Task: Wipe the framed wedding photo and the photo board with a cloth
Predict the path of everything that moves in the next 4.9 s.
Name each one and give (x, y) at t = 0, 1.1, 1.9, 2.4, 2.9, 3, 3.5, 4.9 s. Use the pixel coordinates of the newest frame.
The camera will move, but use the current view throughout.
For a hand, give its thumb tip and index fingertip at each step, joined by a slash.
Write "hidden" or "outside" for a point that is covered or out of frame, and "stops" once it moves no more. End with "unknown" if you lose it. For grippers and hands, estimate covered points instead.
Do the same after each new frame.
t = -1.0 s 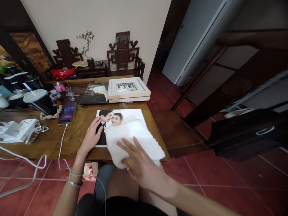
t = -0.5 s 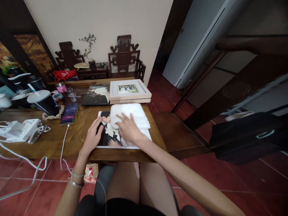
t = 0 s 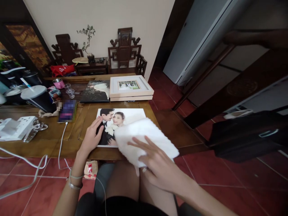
white folded cloth: (145, 141) (149, 121) (143, 114) (146, 130) (144, 126) (148, 142) (141, 110) (151, 152)
right hand: (148, 165)/(139, 168) (145, 135)/(141, 138) (138, 128)/(134, 130) (147, 145)/(139, 149) (138, 146)/(134, 147) (141, 163)/(137, 164) (139, 120)/(131, 120) (155, 174)/(147, 179)

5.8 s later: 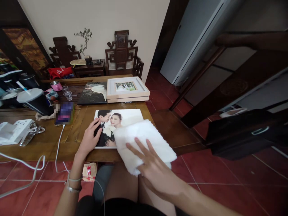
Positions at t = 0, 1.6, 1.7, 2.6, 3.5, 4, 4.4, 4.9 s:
white folded cloth: (144, 146) (128, 113) (129, 121) (125, 127) (116, 133) (150, 134) (146, 124) (142, 114)
left hand: (102, 128)/(104, 120) (102, 128)/(103, 120) (102, 128)/(104, 120) (102, 128)/(104, 118) (95, 125)/(98, 117) (102, 128)/(103, 120) stops
right hand: (145, 166)/(138, 169) (120, 126)/(116, 124) (121, 139)/(117, 136) (116, 146)/(111, 143) (109, 155)/(105, 155) (143, 144)/(134, 143) unknown

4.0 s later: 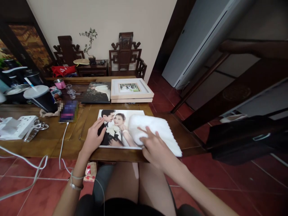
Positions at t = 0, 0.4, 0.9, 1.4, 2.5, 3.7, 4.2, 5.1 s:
white folded cloth: (154, 134) (150, 124) (146, 115) (148, 128) (143, 111) (143, 134) (133, 114) (129, 118)

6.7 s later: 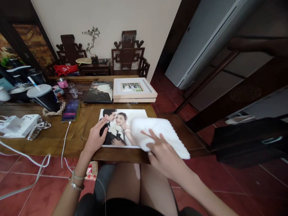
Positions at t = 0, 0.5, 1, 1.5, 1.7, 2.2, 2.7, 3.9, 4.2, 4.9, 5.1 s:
white folded cloth: (158, 136) (115, 112) (148, 115) (148, 132) (142, 112) (152, 145) (141, 111) (148, 131) (149, 142) (149, 142) (149, 144)
right hand: (152, 151)/(143, 151) (109, 120)/(105, 121) (145, 127)/(141, 129) (148, 150)/(140, 153) (141, 122)/(136, 125) (152, 170)/(144, 171) (134, 122)/(130, 122) (141, 152)/(136, 152) (148, 163)/(139, 165) (144, 166)/(136, 165) (148, 167)/(138, 169)

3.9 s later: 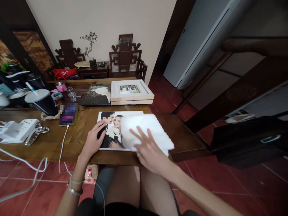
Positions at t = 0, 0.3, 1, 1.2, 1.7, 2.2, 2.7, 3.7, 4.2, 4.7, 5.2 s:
white folded cloth: (146, 133) (147, 144) (147, 144) (147, 146) (139, 118) (145, 137) (143, 125) (139, 129) (134, 122) (133, 139) (137, 118)
right hand: (139, 154)/(134, 154) (146, 165)/(137, 168) (142, 168)/(134, 167) (146, 170)/(137, 171) (134, 133)/(128, 132) (145, 156)/(138, 161) (138, 143)/(134, 145) (130, 147)/(125, 145) (130, 135)/(123, 136) (132, 159)/(124, 160) (130, 129)/(126, 128)

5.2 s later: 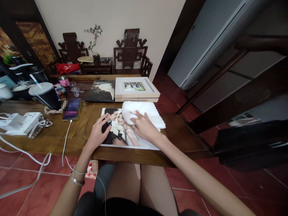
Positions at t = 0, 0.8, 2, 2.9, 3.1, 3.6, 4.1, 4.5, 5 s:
white folded cloth: (142, 116) (138, 115) (140, 140) (136, 143) (140, 125) (124, 136) (136, 116) (120, 110) (150, 122)
left hand: (111, 126)/(113, 117) (109, 125)/(111, 116) (110, 126)/(111, 117) (109, 125)/(111, 116) (109, 125)/(111, 116) (103, 120)/(107, 113) (111, 126)/(112, 118) stops
right hand: (135, 127)/(129, 125) (130, 127)/(125, 125) (134, 162)/(127, 161) (138, 169)/(129, 170) (136, 140)/(129, 141) (127, 161)/(120, 161) (128, 124)/(123, 124) (116, 117)/(114, 119) (145, 133)/(142, 136)

